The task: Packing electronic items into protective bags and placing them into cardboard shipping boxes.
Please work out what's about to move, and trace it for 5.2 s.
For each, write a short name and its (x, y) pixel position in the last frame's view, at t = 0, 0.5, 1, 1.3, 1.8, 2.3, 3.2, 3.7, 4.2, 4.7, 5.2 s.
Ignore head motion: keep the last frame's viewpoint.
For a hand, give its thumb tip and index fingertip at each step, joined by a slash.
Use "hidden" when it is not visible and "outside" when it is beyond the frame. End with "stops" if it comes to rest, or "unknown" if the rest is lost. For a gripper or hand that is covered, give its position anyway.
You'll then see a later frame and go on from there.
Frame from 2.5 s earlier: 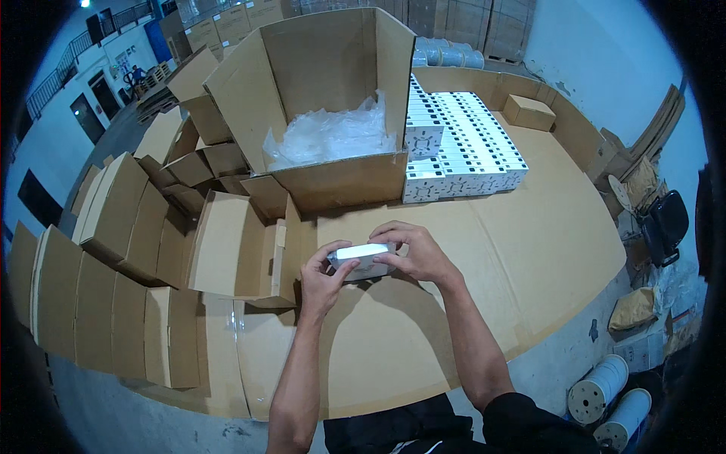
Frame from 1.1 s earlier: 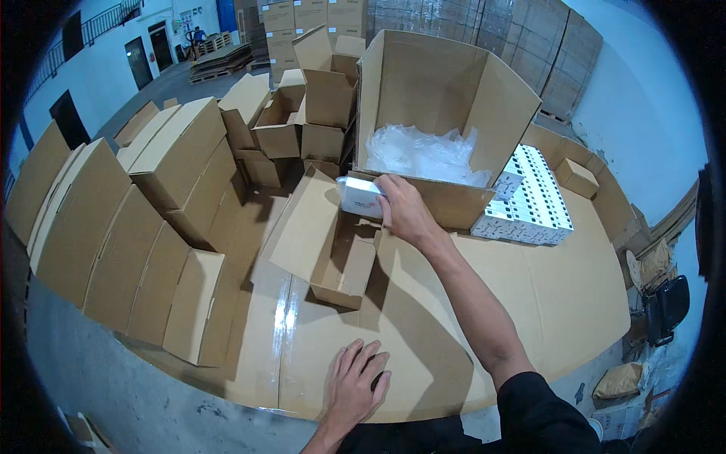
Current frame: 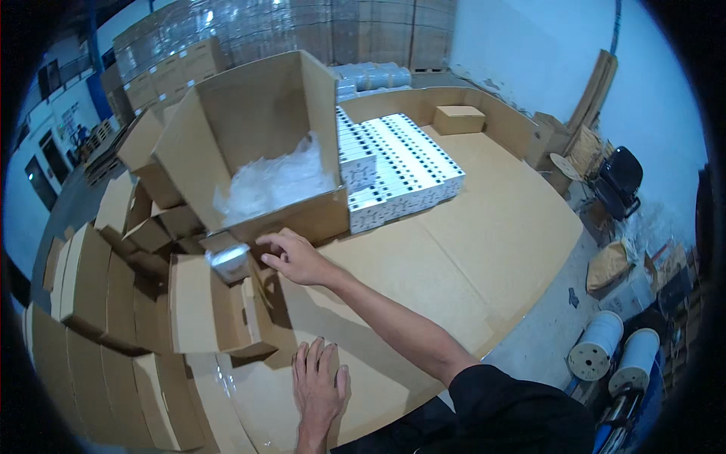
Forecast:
small white product box: hidden (459, 170) (459, 170) (459, 176) (464, 202) (365, 249) (320, 261) stops
clear plastic bag: hidden hidden hidden hidden hidden hidden hidden hidden hidden (279, 197) (266, 182)
left hand: (344, 372)/(332, 350) (334, 316)/(330, 297) (330, 315)/(327, 297) (329, 316)/(327, 298) (332, 304)/(329, 288) (322, 280)/(322, 271) (308, 283)/(301, 269) (304, 286)/(282, 264) (280, 209)/(273, 199) (282, 211)/(283, 191) (272, 186)/(259, 173)
right hand: (266, 254)/(262, 236) (381, 183)/(375, 174) (455, 178)/(451, 160) (461, 190)/(457, 175) (469, 211)/(463, 198) (382, 254)/(374, 240) (343, 267)/(347, 249) (358, 270)/(350, 240) (359, 271)/(352, 250) stops

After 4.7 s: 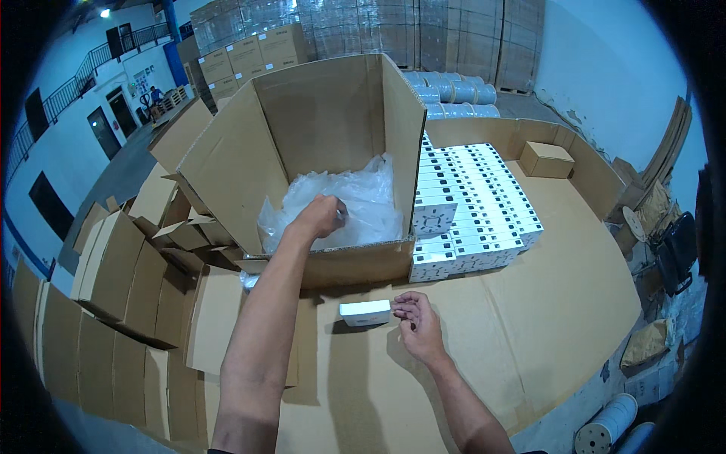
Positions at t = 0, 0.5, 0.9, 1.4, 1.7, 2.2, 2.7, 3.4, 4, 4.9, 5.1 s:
clear plastic bag: (340, 216) (327, 198) (296, 174) (343, 295) (369, 356) (372, 360) (356, 351) (374, 357) (361, 350) (371, 360) (369, 363)
left hand: (341, 232)/(345, 210) (333, 204)/(322, 186) (284, 149)/(274, 131) (299, 272)/(301, 256) (340, 339)/(342, 331) (345, 341)/(347, 342) (321, 335)/(328, 338) (341, 339)/(344, 342) (335, 334)/(338, 332) (361, 352)/(355, 352) (361, 354)/(353, 352)
right hand: (406, 320)/(402, 298) (408, 320)/(404, 299) (405, 318)/(402, 298) (417, 313)/(413, 307) (390, 346)/(383, 339) (398, 331)/(388, 330) (377, 360)/(380, 349) (394, 331)/(391, 328) (388, 358)/(369, 352) (414, 317)/(407, 311) (376, 339)/(374, 323)

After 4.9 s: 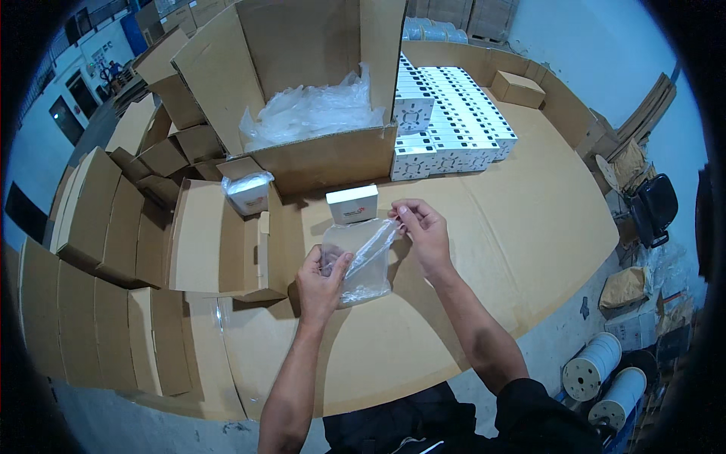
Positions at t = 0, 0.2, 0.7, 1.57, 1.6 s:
clear plastic bag: (360, 261) (358, 266) (358, 276) (347, 263) (347, 263)
left hand: (348, 253)/(341, 256) (349, 256)/(339, 256) (351, 257)/(342, 254) (361, 270)/(336, 252) (360, 268)/(334, 252)
right hand: (399, 209)/(391, 205) (364, 229)/(360, 211) (351, 250)/(355, 238) (355, 240)/(359, 233) (355, 242)/(358, 235)

